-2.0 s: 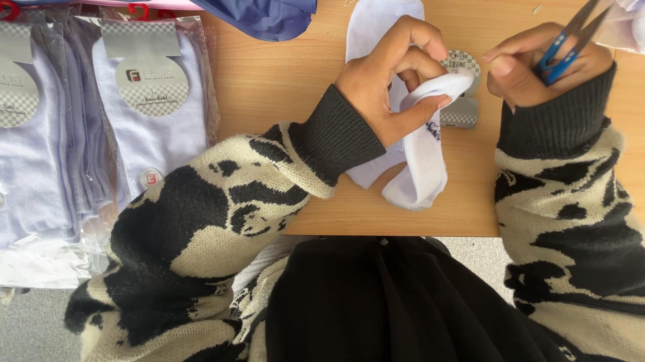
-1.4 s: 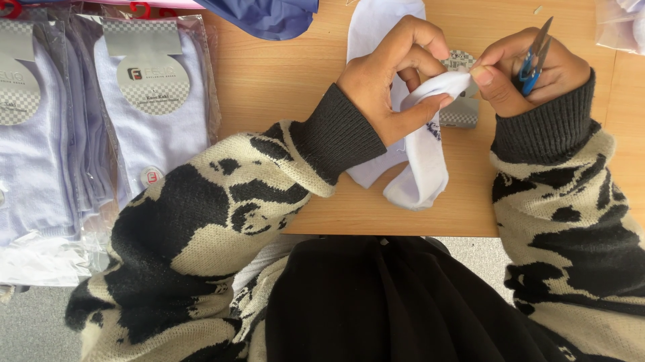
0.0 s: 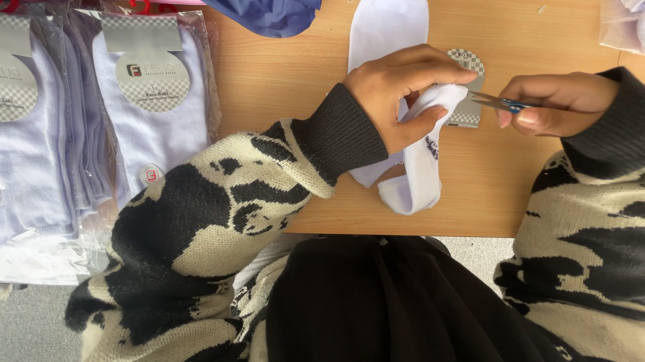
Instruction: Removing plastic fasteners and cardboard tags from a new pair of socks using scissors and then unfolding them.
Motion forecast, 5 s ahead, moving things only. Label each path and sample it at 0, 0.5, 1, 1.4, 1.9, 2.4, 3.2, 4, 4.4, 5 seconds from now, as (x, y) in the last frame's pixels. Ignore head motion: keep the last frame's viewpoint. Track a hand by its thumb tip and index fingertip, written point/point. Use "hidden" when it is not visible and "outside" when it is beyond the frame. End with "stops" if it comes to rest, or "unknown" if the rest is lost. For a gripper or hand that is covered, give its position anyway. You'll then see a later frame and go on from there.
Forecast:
white ankle sock: (422, 149) (424, 149) (425, 150) (424, 152) (424, 151) (433, 148) (468, 91) (467, 82) (463, 95) (465, 103)
blue-handled thread snips: (507, 104) (491, 98) (486, 97) (486, 98) (492, 100) (547, 52) (607, 48) outside (605, 36) (611, 36)
left hand: (443, 108)/(473, 77) (446, 110)/(475, 77) (447, 113)/(478, 77) (443, 114)/(476, 79) (444, 111)/(479, 73) (472, 108)/(473, 35) (457, 93)/(448, 48) (431, 100)/(467, 38) (454, 90)/(465, 70) (442, 61)/(436, 60)
right hand: (523, 117)/(498, 127) (508, 109)/(485, 118) (498, 107)/(484, 117) (497, 110)/(484, 118) (504, 109)/(490, 119) (476, 110)/(510, 67) (510, 106)/(570, 56) (548, 59)/(566, 28) (504, 62)/(511, 64) (520, 89)/(569, 53)

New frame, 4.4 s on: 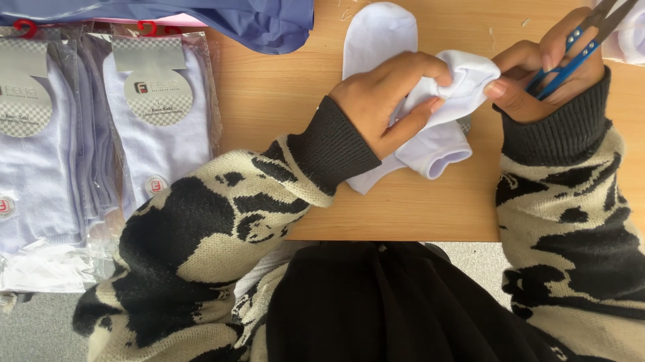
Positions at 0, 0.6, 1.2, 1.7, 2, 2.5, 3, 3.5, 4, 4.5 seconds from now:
white ankle sock: (448, 106) (449, 113) (444, 107) (446, 111) (482, 93) (450, 97) (405, 85) (481, 60) (452, 51) (443, 40)
blue-handled thread snips: (579, 48) (583, 48) (572, 66) (567, 82) (622, 75) (577, 56) (506, 77) (608, 57) (585, 58) (478, 103)
left hand: (436, 101)/(445, 82) (419, 75)/(415, 75) (453, 124)/(438, 65) (452, 120)/(441, 60) (437, 105)/(436, 92) (433, 83)/(425, 69) (345, 37)/(347, 25) (448, 148)/(418, 30) (443, 90)/(442, 34) (429, 70)/(428, 21)
right hand: (488, 73)/(495, 75) (504, 99)/(546, 64) (475, 74)/(499, 71) (484, 85)/(472, 80) (576, 32)/(610, 52) (498, 81)/(563, 50) (450, 124)/(492, 98) (528, 46)/(579, 43) (580, 50)/(562, 62) (488, 122)/(457, 126)

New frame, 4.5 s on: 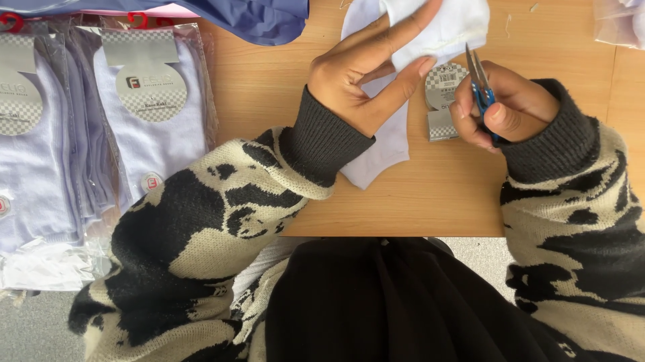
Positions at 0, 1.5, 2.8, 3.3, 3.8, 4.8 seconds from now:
white ankle sock: (445, 25) (454, 33) (455, 35) (462, 37) (471, 43) (469, 48)
blue-handled thread snips: (483, 93) (469, 103) (469, 105) (478, 102) (486, 103) (479, 105)
left hand: (431, 58)/(429, 5) (434, 66)/(438, 19) (436, 70)/(441, 21) (442, 77)/(445, 29) (441, 87)/(451, 33) (445, 90)/(453, 29)
right hand: (493, 113)/(461, 117) (488, 115)/(460, 130) (493, 110)/(459, 133) (510, 103)/(465, 140) (519, 103)/(472, 145) (502, 111)/(475, 145)

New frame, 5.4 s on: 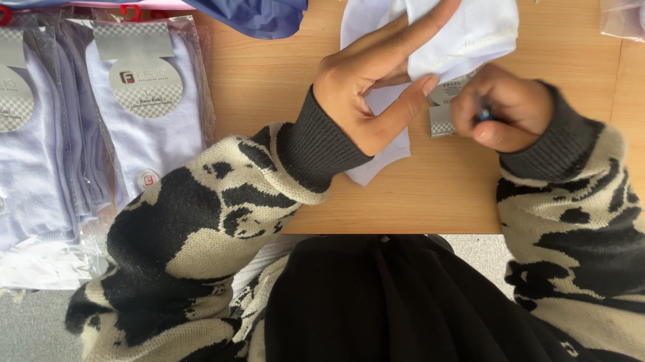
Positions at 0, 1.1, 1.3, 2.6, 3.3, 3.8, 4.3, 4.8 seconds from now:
white ankle sock: (466, 35) (450, 49) (450, 46) (440, 74) (438, 79) stops
blue-handled thread snips: (482, 111) (527, 85) (529, 85) (551, 74) (612, 41) (502, 98) (511, 100) (514, 95)
left hand: (429, 73)/(444, 5) (438, 106)/(442, 53) (430, 106)/(456, 36) (455, 133)/(462, 100) (453, 112)/(473, 59) (454, 118)/(476, 59) (452, 113)/(480, 56) (448, 109)/(480, 58)
right hand: (480, 133)/(466, 117) (475, 83)/(473, 79) (465, 113)/(460, 64) (483, 58)/(481, 61) (639, 42)/(579, 28) (514, 108)/(492, 89) (513, 109)/(502, 95) (517, 106)/(504, 86)

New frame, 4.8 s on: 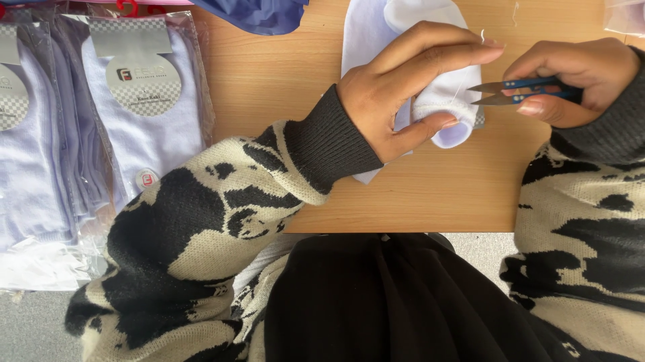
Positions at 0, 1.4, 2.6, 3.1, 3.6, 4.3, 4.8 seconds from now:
white ankle sock: (445, 78) (458, 71) (458, 71) (458, 73) (461, 73) (493, 18) (491, 18)
blue-handled thread snips: (518, 92) (483, 102) (486, 101) (483, 101) (526, 86) outside outside
left hand: (455, 105)/(489, 54) (472, 121)/(503, 57) (473, 122)/(507, 50) (474, 121)/(506, 52) (475, 125)/(500, 42) (387, 28)/outside (375, 62)/(401, 42)
right hand: (520, 103)/(508, 83) (483, 118)/(469, 98) (485, 117)/(475, 97) (483, 119)/(473, 97) (530, 101)/(508, 77) (536, 57)/(589, 28) (519, 56)/(575, 38)

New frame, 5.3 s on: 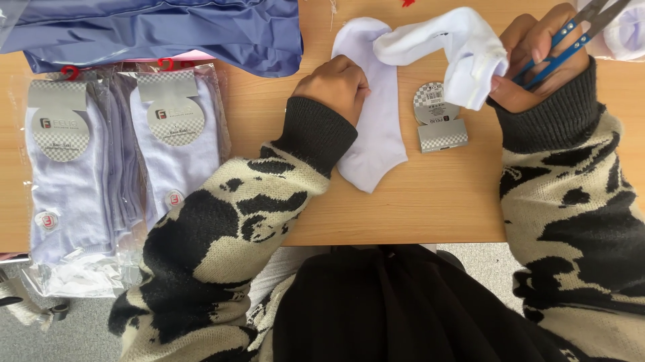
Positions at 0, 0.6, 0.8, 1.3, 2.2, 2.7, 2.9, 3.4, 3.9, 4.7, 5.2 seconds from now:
white ankle sock: (459, 48) (451, 47) (450, 51) (435, 62) (410, 63) (429, 72) (432, 62) (430, 64) (410, 99) (422, 91) (422, 104)
blue-handled thread snips: (569, 42) (554, 41) (553, 41) (519, 62) (469, 53) stops
left hand: (360, 89)/(354, 95) (346, 85)/(360, 81) (319, 74)/(322, 59) (418, 113)/(386, 91) (389, 98)/(376, 80) (399, 107)/(385, 104) (394, 106)/(389, 99) (385, 77)/(393, 73) (382, 85)/(389, 83) (415, 108)/(390, 106) (416, 136)/(392, 109)
right hand: (480, 73)/(531, 53) (480, 77)/(521, 58) (478, 76)/(518, 59) (449, 101)/(491, 88) (487, 44)/(512, 47) (443, 98)/(487, 67) (465, 80)/(488, 63) (469, 83)/(515, 60) (437, 120)/(435, 106) (439, 89)/(457, 90) (426, 124)/(454, 104)

